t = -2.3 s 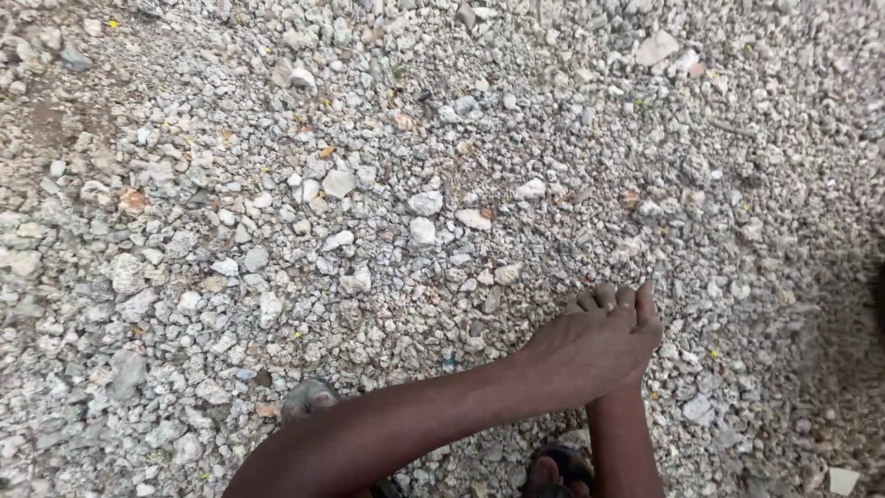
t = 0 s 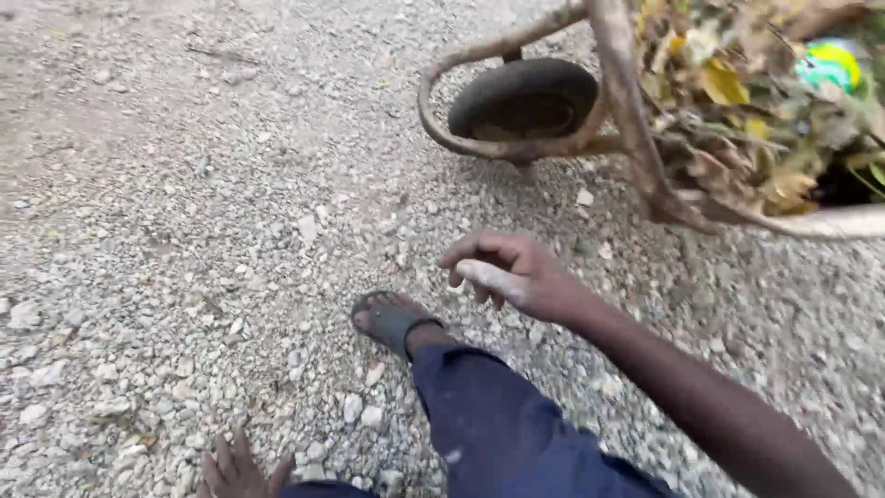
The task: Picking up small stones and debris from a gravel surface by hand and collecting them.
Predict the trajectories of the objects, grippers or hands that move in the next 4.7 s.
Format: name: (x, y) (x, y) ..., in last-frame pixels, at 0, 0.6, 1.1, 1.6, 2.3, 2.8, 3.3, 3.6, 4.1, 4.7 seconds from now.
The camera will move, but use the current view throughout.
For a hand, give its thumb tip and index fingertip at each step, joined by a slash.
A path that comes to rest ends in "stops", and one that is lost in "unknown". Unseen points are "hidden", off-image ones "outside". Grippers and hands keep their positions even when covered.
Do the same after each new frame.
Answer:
long dark twig bundled with dry debris: (224, 55) (224, 55) (224, 55) (200, 55) (203, 113) (203, 99) (221, 138) (109, 136) (197, 255) (217, 278)
right hand: (463, 269)/(445, 269) (382, 165)/(377, 157) (302, 147)/(298, 147) (221, 76)/(221, 78) (220, 132)/(215, 133) (229, 108)/(219, 112) (243, 148)/(224, 138) (139, 122)/(134, 134) (196, 266)/(187, 257) (222, 281)/(226, 281)

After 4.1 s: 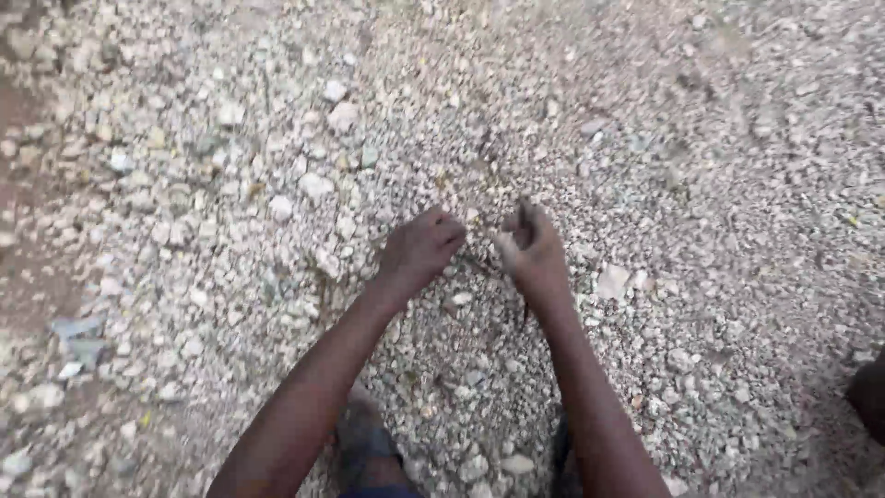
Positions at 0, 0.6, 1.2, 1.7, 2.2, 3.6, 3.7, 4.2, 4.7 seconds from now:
long dark twig bundled with dry debris: (526, 242) (520, 260) (430, 273) (414, 286) (458, 266) (433, 272) (436, 272) (459, 277) (466, 239)
left hand: (468, 237)/(459, 240) (451, 302)/(446, 310) (330, 299)/(327, 297) (370, 284)/(360, 289) (191, 195)/(197, 146) (328, 175)/(338, 176) (337, 179)/(351, 184) (362, 173)/(360, 171) (435, 250)/(436, 245)
right hand: (505, 239)/(504, 218) (497, 255)/(497, 254) (382, 268)/(371, 263) (360, 252)/(353, 270) (413, 212)/(415, 241) (400, 213)/(385, 228) (402, 214)/(389, 228) (432, 229)/(421, 240) (457, 216)/(416, 232)

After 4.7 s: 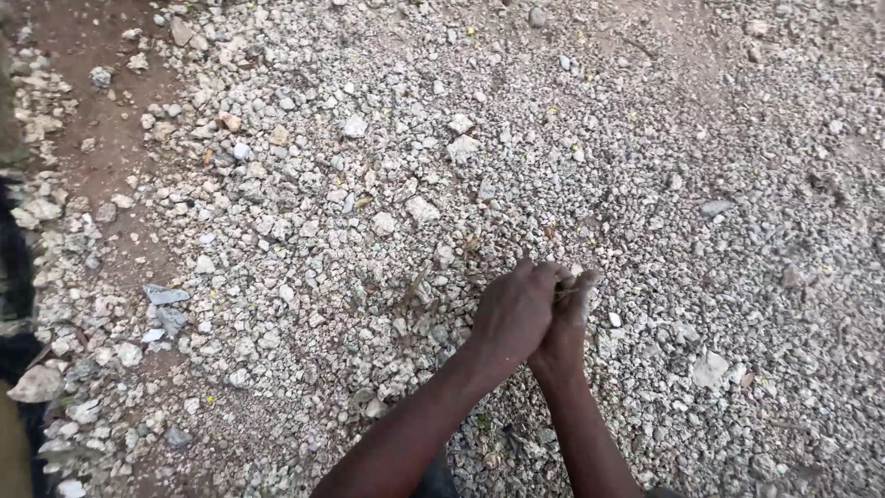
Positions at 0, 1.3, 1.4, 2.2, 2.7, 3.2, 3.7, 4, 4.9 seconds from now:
long dark twig bundled with dry debris: (566, 288) (541, 304) (532, 304) (647, 331) (605, 318) (663, 335) (586, 304) (572, 313) (597, 306)
left hand: (553, 298)/(551, 292) (470, 258)/(467, 250) (468, 272)/(460, 267) (554, 292)/(553, 299) (555, 306)/(559, 306) (578, 296)/(569, 301) (572, 325)/(577, 283) (562, 314)/(560, 303) (491, 402)/(482, 409)
right hand: (597, 273)/(546, 279) (522, 311)/(531, 306) (508, 324)/(525, 310) (652, 308)/(648, 297) (586, 324)/(587, 328) (687, 286)/(672, 325) (618, 276)/(573, 280) (605, 276)/(574, 297) (635, 263)/(608, 292)

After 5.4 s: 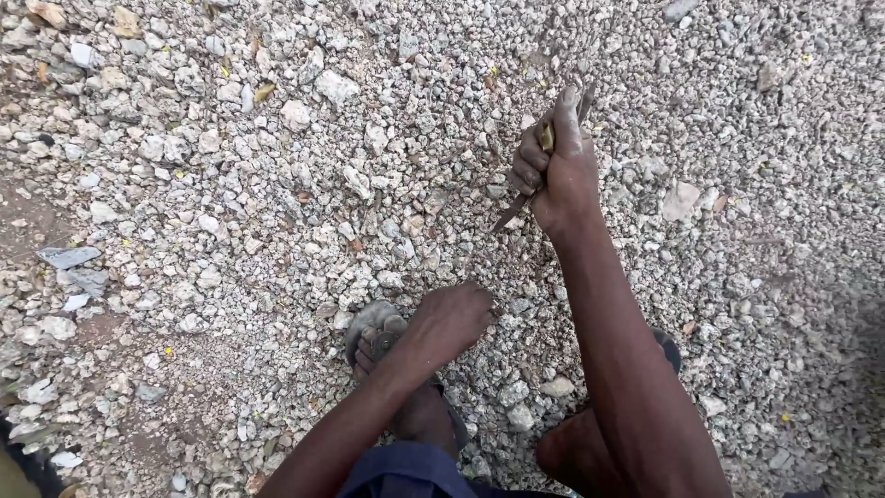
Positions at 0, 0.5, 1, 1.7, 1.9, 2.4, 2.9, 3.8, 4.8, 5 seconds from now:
long dark twig bundled with dry debris: (545, 160) (551, 159) (470, 187) (476, 179) (495, 173) (464, 164) (461, 171) (459, 164) (501, 178) (510, 179)
left hand: (476, 307)/(473, 324) (443, 327)/(446, 334) (466, 198)/(464, 202) (375, 214)/(380, 206) (403, 196)/(403, 188) (414, 176)/(416, 179) (413, 179)/(415, 176) (458, 206)/(462, 183) (293, 37)/(306, 40) (300, 45)/(308, 46)
right hand: (564, 98)/(548, 140) (568, 99)/(554, 148) (469, 141)/(457, 184) (465, 129)/(451, 133) (499, 112)/(493, 144) (448, 182)/(458, 167) (450, 198)/(451, 169) (441, 130)/(430, 170) (501, 126)/(488, 155) (510, 128)/(500, 160)

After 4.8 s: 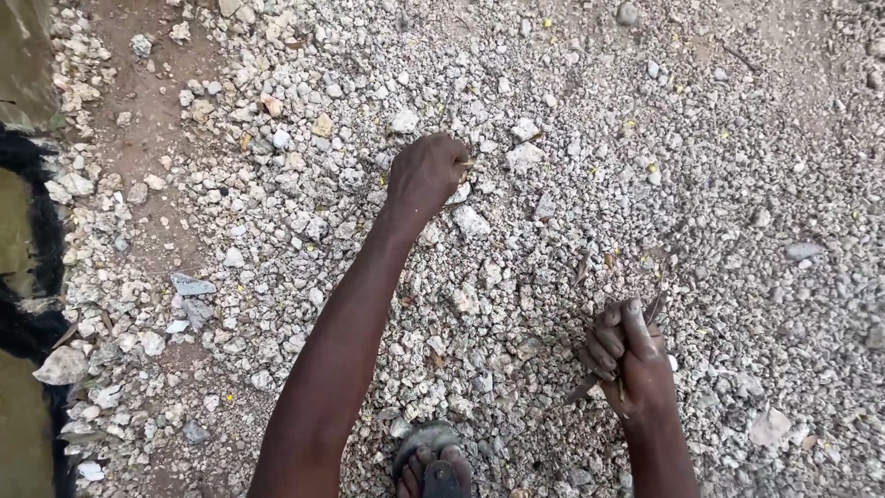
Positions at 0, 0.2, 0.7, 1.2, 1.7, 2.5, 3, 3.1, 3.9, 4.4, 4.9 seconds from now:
long dark twig bundled with dry debris: (617, 351) (623, 353) (638, 359) (655, 372) (680, 395) (664, 393) (666, 369) (680, 366) outside outside outside
small yellow-brown leaf: (406, 199) (406, 199) (475, 223) (553, 251) (575, 247) (610, 311) (635, 356) hidden hidden hidden hidden
left hand: (457, 166)/(466, 170) (466, 178)/(470, 178) (478, 204)/(470, 195) (557, 269)/(572, 222) (571, 262)/(573, 258) (584, 255)/(583, 254) (652, 375)/(644, 370) (654, 382)/(644, 381) (659, 368)/(663, 349) (673, 348)/(674, 334) (645, 343)/(642, 328)
right hand: (628, 304)/(611, 327) (635, 307)/(618, 332) (645, 316)/(632, 338) (674, 325)/(651, 343) (702, 345)/(678, 360) (681, 345)/(659, 359) (673, 334)/(645, 341) (673, 339)/(644, 348) outside outside outside

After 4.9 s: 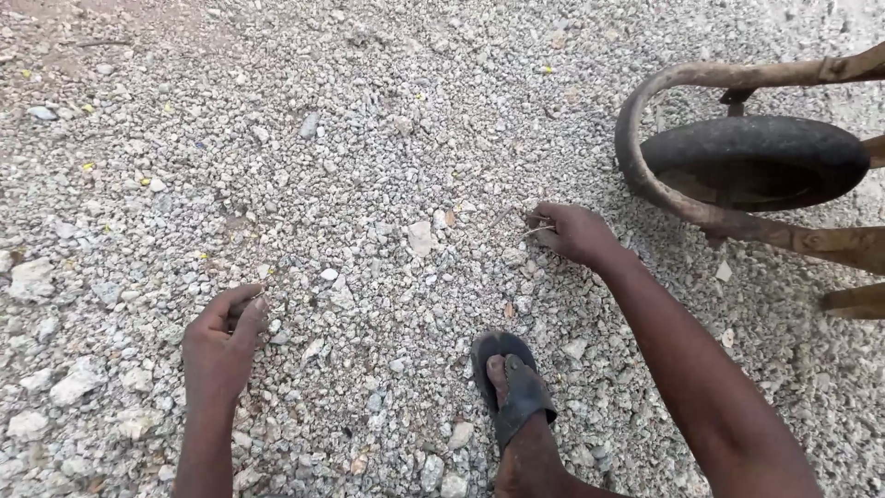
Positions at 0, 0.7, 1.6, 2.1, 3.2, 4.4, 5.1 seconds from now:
long dark twig bundled with dry debris: (541, 227) (533, 218) (457, 218) (523, 207) (450, 218) (282, 333) (427, 242)
left hand: (258, 304)/(258, 292) (252, 313)/(253, 301) (241, 323)/(241, 312) (229, 326)/(232, 316) (244, 326)/(246, 315) (258, 314)/(294, 290) (454, 430)/(463, 419)
right hand: (538, 236)/(532, 227) (524, 229)/(519, 222) (451, 227)/(445, 213) (516, 220)/(513, 212) (445, 231)/(440, 221) (281, 325)/(278, 321) (414, 205)/(424, 220)

